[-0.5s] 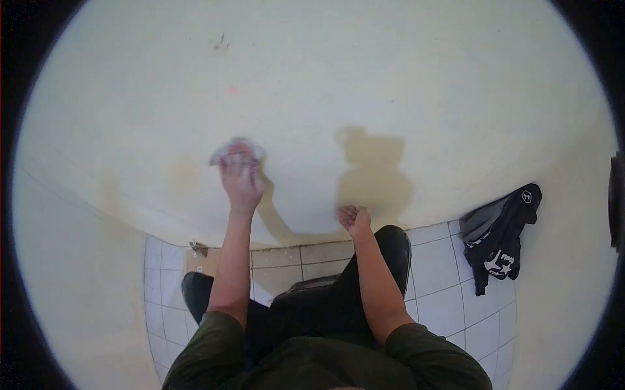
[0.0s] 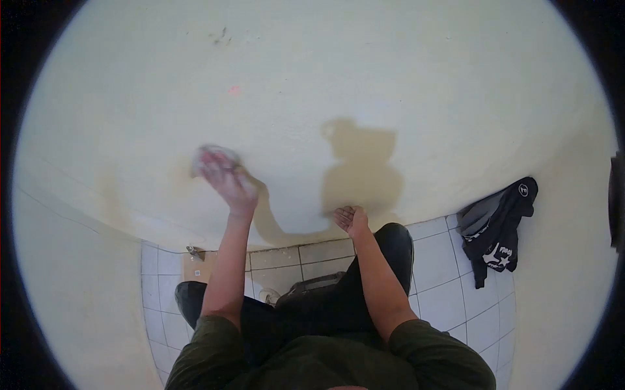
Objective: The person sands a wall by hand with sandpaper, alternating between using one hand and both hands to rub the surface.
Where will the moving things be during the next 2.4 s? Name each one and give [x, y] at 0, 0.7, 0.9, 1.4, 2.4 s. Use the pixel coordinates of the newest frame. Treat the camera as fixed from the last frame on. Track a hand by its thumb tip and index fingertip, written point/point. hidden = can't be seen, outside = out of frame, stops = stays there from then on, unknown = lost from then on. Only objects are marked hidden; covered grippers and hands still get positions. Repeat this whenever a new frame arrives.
piece of sandpaper: [215, 159] [184, 208] [193, 206] [175, 204] [199, 223]
left hand: [237, 168]/[216, 148] [198, 205]/[184, 199] [205, 211]/[193, 202] [189, 202]/[170, 199] [202, 218]/[197, 217]
right hand: [353, 206]/[342, 207] [329, 220]/[319, 223] [322, 222]/[315, 224] [332, 224]/[324, 228] [329, 224]/[322, 227]

